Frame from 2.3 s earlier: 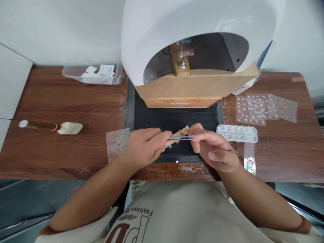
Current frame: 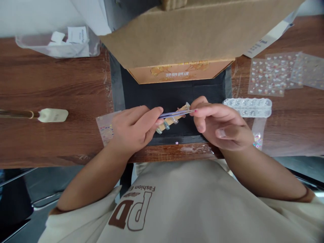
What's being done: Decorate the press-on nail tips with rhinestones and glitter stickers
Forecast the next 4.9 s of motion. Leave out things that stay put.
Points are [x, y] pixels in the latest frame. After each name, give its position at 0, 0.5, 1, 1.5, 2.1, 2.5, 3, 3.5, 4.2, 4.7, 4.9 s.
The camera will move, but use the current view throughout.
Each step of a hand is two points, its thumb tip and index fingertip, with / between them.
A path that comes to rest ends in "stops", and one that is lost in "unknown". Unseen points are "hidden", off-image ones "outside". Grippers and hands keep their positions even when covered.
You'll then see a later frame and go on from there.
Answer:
blue tweezers: [169, 115] [166, 114] [157, 125] [161, 126] [162, 125] [162, 125] [162, 125] [148, 114] [159, 122] stops
tiny pink glitter sticker: [195, 111] [193, 109] [181, 124] [185, 124] hidden hidden hidden hidden [178, 118] [179, 120] [180, 120]
left hand: [159, 120]/[162, 112] [157, 119]/[161, 112] [149, 128]/[151, 121] [152, 126]/[155, 120] [152, 125]/[155, 120] [153, 125]/[157, 119] [154, 126]/[157, 119] [141, 120]/[144, 110] [155, 127]/[155, 118] stops
right hand: [216, 135]/[196, 113] [215, 133]/[196, 115] [185, 135]/[182, 122] [182, 128]/[183, 127] [183, 126]/[185, 128] [184, 125]/[186, 127] [185, 124]/[186, 128] [183, 125]/[185, 126] [190, 138]/[176, 118] [192, 138]/[178, 120] [192, 138]/[178, 121]

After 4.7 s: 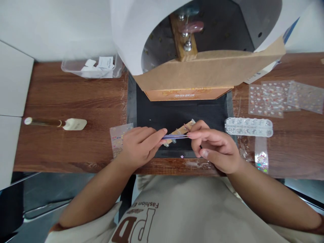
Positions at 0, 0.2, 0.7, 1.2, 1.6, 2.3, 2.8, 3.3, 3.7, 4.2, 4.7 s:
blue tweezers: [170, 136] [170, 137] [168, 137] [160, 133] [162, 133] [163, 132] [163, 131] [162, 131] [161, 132] [151, 127] [148, 118]
tiny pink glitter sticker: [188, 136] [189, 136] [188, 135] hidden hidden [179, 131] [179, 131] [178, 130] hidden hidden hidden
left hand: [164, 140]/[166, 132] [165, 141]/[166, 133] [162, 140]/[164, 132] [158, 137]/[157, 132] [160, 135]/[159, 131] [161, 135]/[160, 131] [160, 135]/[160, 130] [161, 135]/[160, 131] [160, 136]/[159, 130] [150, 134]/[150, 126] [144, 125]/[145, 117]
right hand: [199, 153]/[188, 136] [199, 152]/[188, 137] [199, 151]/[188, 134] [201, 146]/[193, 133] [192, 142]/[185, 132] [187, 145]/[180, 133] stops

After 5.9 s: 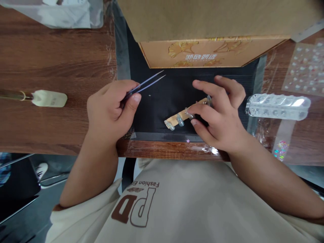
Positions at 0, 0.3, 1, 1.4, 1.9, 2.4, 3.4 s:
right hand: [194, 118]/[190, 114] [195, 119]/[191, 113] [195, 118]/[194, 120] [195, 117]/[193, 119] [194, 117]/[193, 119] [197, 120]/[198, 119] [194, 117]/[198, 116]

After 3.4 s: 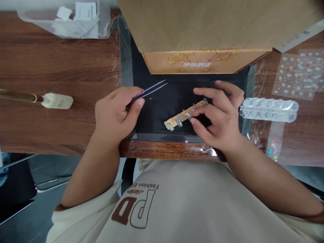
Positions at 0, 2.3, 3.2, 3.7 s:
blue tweezers: [145, 93] [139, 86] [136, 88] [150, 122]
left hand: [141, 100]/[145, 93] [136, 95]/[137, 87] [136, 95]/[135, 89] [141, 130]/[144, 120]
right hand: [192, 118]/[195, 118] outside [301, 142]/outside unknown

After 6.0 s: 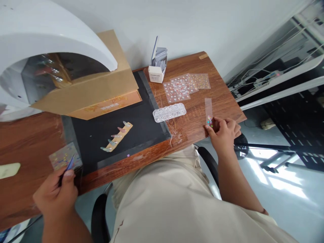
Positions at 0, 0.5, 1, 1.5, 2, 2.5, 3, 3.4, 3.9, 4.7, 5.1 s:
blue tweezers: hidden [67, 170] [68, 168] [75, 163] [75, 161] [74, 166] stops
clear strip of colorful glitter stickers: [209, 113] [208, 118] [213, 121] [213, 132] [178, 155] [118, 208] [124, 204] [131, 206] [124, 196] [128, 188] [128, 187]
right hand: [205, 125]/[213, 118] [206, 130]/[213, 125] [211, 132]/[223, 129] [213, 142]/[215, 138] [177, 169]/[180, 169] [145, 194]/[141, 198] [146, 197]/[132, 206] [150, 198]/[142, 206] [147, 195]/[157, 204] [148, 186]/[158, 200] [148, 181]/[159, 196]

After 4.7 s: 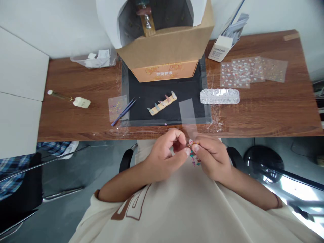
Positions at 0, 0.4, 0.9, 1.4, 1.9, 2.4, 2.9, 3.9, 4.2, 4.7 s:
blue tweezers: [124, 112] [124, 112] [124, 112] [128, 108] [155, 141] [171, 147] [171, 150] [172, 156] stops
clear strip of colorful glitter stickers: [190, 132] [190, 131] [196, 131] [230, 123] [193, 127] [190, 133] [186, 140] [192, 155] [188, 150] [186, 151]
left hand: [189, 150]/[183, 148] [181, 147]/[177, 143] [150, 134]/[149, 128] [130, 113]/[127, 111] [146, 141]/[147, 138] [164, 150]/[167, 147] [166, 152]/[169, 151] [174, 161]/[173, 159] [169, 159]/[167, 159] [172, 161]/[168, 162]
right hand: [192, 145]/[198, 161] [192, 141]/[199, 159] [200, 144]/[200, 151] [226, 133]/[231, 134] [193, 138]/[196, 144] [194, 146]/[198, 156] [193, 151]/[198, 158] [195, 161]/[197, 164] [193, 160]/[199, 166] [191, 162]/[197, 169]

